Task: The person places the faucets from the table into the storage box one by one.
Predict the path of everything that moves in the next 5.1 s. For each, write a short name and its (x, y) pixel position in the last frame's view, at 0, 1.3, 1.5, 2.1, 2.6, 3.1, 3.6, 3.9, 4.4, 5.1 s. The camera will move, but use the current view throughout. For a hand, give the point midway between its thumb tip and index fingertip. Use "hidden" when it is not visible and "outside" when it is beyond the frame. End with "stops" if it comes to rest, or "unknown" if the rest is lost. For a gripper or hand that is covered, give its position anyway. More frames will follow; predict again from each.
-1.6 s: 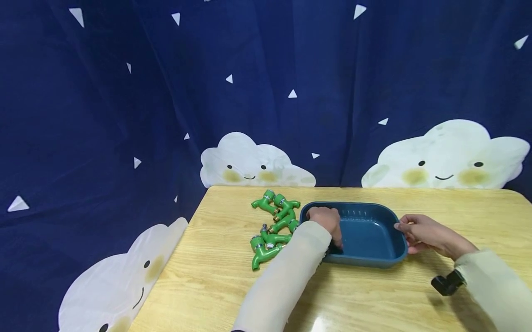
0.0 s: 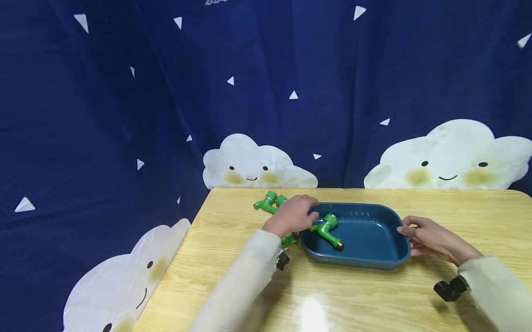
left hand: (320, 209) (292, 212) (286, 211) (268, 211) (262, 211) (256, 210) (248, 207) (256, 206) (267, 203) (279, 207)

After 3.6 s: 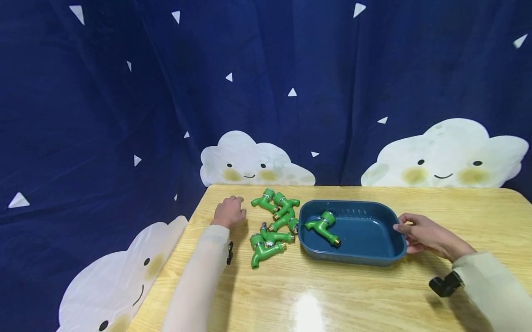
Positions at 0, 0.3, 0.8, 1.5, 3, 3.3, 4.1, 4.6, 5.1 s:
left hand: (246, 205) (253, 203) (264, 201) (277, 205) (263, 207) stops

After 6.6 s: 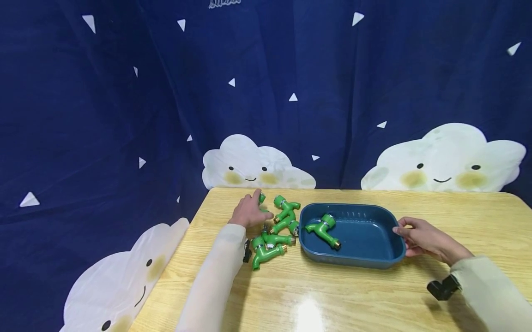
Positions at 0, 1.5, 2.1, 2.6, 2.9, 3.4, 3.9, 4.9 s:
green plastic faucet: (262, 203) (273, 193) (281, 186) (290, 186) (301, 188) (316, 192) (334, 203) (349, 219)
left hand: (269, 201) (281, 191) (290, 185) (300, 185) (309, 187) (325, 193) (343, 204) (359, 222)

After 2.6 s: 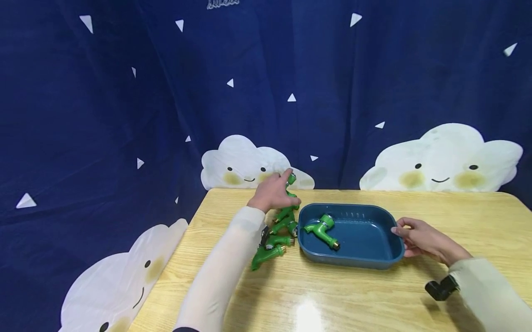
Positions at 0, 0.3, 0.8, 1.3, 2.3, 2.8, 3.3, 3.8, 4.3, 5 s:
green plastic faucet: (289, 186) (300, 188) (315, 193) (333, 203) (347, 219) (351, 225) (355, 228) (358, 228) stops
left hand: (298, 185) (308, 188) (324, 193) (342, 205) (358, 222) (361, 229) (365, 233) (368, 234) (368, 238) (365, 238)

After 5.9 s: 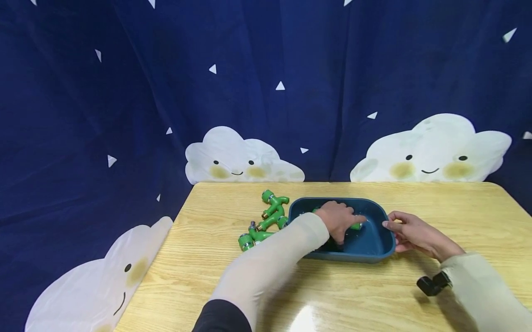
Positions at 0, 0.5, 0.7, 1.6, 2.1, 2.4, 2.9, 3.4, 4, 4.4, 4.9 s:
green plastic faucet: (354, 226) (354, 226) (353, 227) (339, 225) stops
left hand: (358, 232) (355, 230) (352, 230) (354, 220) (336, 198) (320, 198) (296, 200) (285, 196) (277, 202) stops

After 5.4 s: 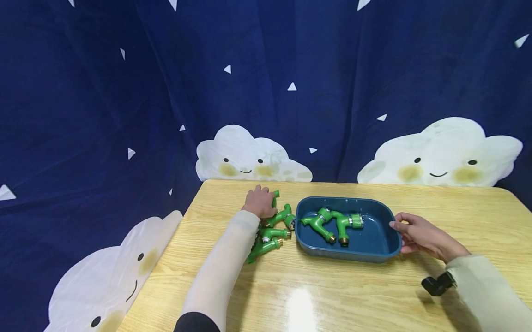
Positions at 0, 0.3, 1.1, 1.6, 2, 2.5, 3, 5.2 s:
left hand: (278, 204) (275, 203) (275, 206) (275, 203) (274, 204) (274, 206) (273, 207) (286, 194)

